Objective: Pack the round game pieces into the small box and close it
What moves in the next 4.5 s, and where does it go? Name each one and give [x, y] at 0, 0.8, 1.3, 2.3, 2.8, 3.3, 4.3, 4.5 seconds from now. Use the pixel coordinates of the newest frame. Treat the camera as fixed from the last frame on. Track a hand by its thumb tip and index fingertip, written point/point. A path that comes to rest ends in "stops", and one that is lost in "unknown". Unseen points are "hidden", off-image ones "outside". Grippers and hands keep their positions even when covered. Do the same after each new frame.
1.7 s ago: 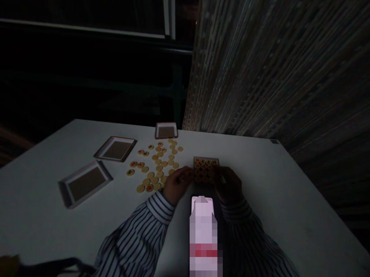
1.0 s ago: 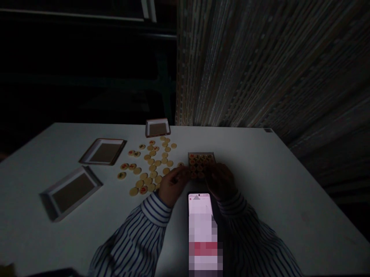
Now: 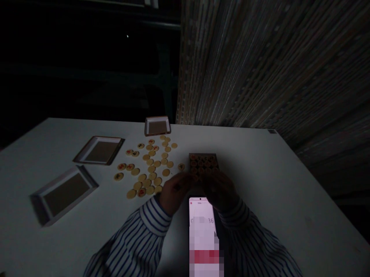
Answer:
round wooden game piece: hidden hidden hidden [207, 168] [212, 157] [207, 149] [202, 151] [202, 151]
right hand: [204, 181]/[199, 177] [199, 186]/[193, 180] [198, 185]/[193, 180] [205, 175]/[201, 171] [212, 165]/[208, 154] [210, 155]/[207, 146] [205, 154]/[202, 148] [206, 156]/[202, 149]

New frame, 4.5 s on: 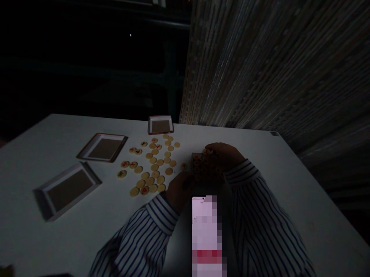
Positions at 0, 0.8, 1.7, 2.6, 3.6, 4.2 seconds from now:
right hand: [209, 156]/[205, 150] [204, 156]/[204, 154] [204, 158]/[205, 157] stops

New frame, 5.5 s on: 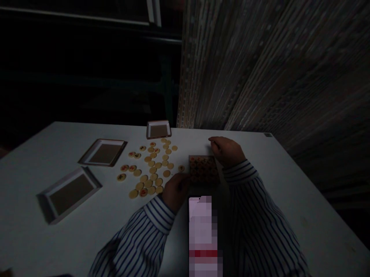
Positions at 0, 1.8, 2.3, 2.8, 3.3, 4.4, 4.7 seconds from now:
round wooden game piece with red character: [157, 150] hidden hidden hidden [161, 141] [182, 147] [186, 148]
right hand: [213, 144]/[209, 139] [190, 144]/[187, 141] [191, 143]/[188, 140] [191, 144]/[188, 139] [193, 144]/[189, 139] [202, 145]/[198, 137] [205, 150]/[200, 142]

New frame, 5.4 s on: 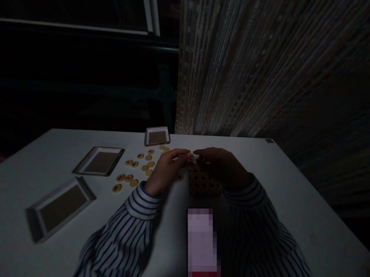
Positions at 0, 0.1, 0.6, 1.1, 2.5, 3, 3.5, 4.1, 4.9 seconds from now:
round wooden game piece with red character: [191, 157] [192, 158] [195, 159] [196, 160] [209, 161] hidden hidden hidden hidden
left hand: [189, 156]/[191, 153] [190, 156]/[191, 153] [193, 159]/[193, 156] [194, 160]/[195, 157] [187, 161]/[188, 158] [186, 164]/[186, 161] [186, 165]/[186, 162] [186, 168]/[187, 165] [185, 168]/[186, 166]
right hand: [200, 161]/[194, 155] [198, 162]/[193, 156] [196, 164]/[193, 158] [198, 164]/[195, 159] [210, 163]/[209, 161] [208, 168]/[207, 163] stops

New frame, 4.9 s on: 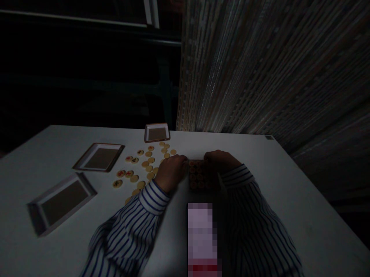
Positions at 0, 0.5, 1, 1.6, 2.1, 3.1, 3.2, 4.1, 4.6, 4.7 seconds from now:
left hand: [185, 164]/[187, 162] [185, 164]/[187, 161] [185, 164]/[187, 162] [186, 164]/[187, 162] [185, 164]/[186, 162] [181, 158]/[182, 160] [180, 156]/[181, 157] [166, 145]/[165, 147] [152, 144]/[152, 144] [145, 145]/[145, 145]
right hand: [208, 164]/[206, 161] [208, 164]/[206, 162] [208, 164]/[206, 163] [208, 165]/[206, 163] [208, 165]/[206, 163] [215, 151]/[213, 152] [215, 151]/[214, 152] [214, 149]/[210, 150] [212, 149]/[206, 149] [211, 149]/[205, 149]

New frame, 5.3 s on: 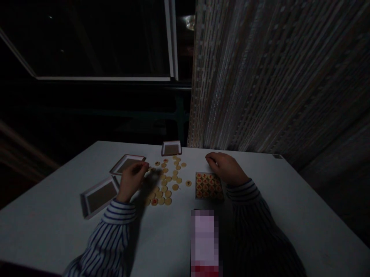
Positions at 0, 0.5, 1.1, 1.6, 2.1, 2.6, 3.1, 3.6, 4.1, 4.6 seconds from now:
round wooden game piece with red character: hidden hidden hidden hidden hidden hidden [140, 174] [143, 173] [147, 173] [150, 175]
left hand: [148, 165]/[148, 165] [138, 172]/[138, 171] [135, 176]/[136, 173] [139, 179]/[139, 174] [143, 179]/[145, 175] [142, 179]/[145, 175] [144, 175]/[144, 168] [148, 174]/[147, 168] [151, 175]/[150, 169] [155, 177]/[154, 170]
right hand: [209, 159]/[206, 159] [203, 161]/[200, 161] [201, 162]/[198, 159] [172, 171]/[171, 170] [154, 174]/[157, 175] [153, 176]/[155, 176] [158, 173]/[160, 173] [166, 170]/[166, 169] [169, 170]/[168, 169] [175, 172]/[173, 169]

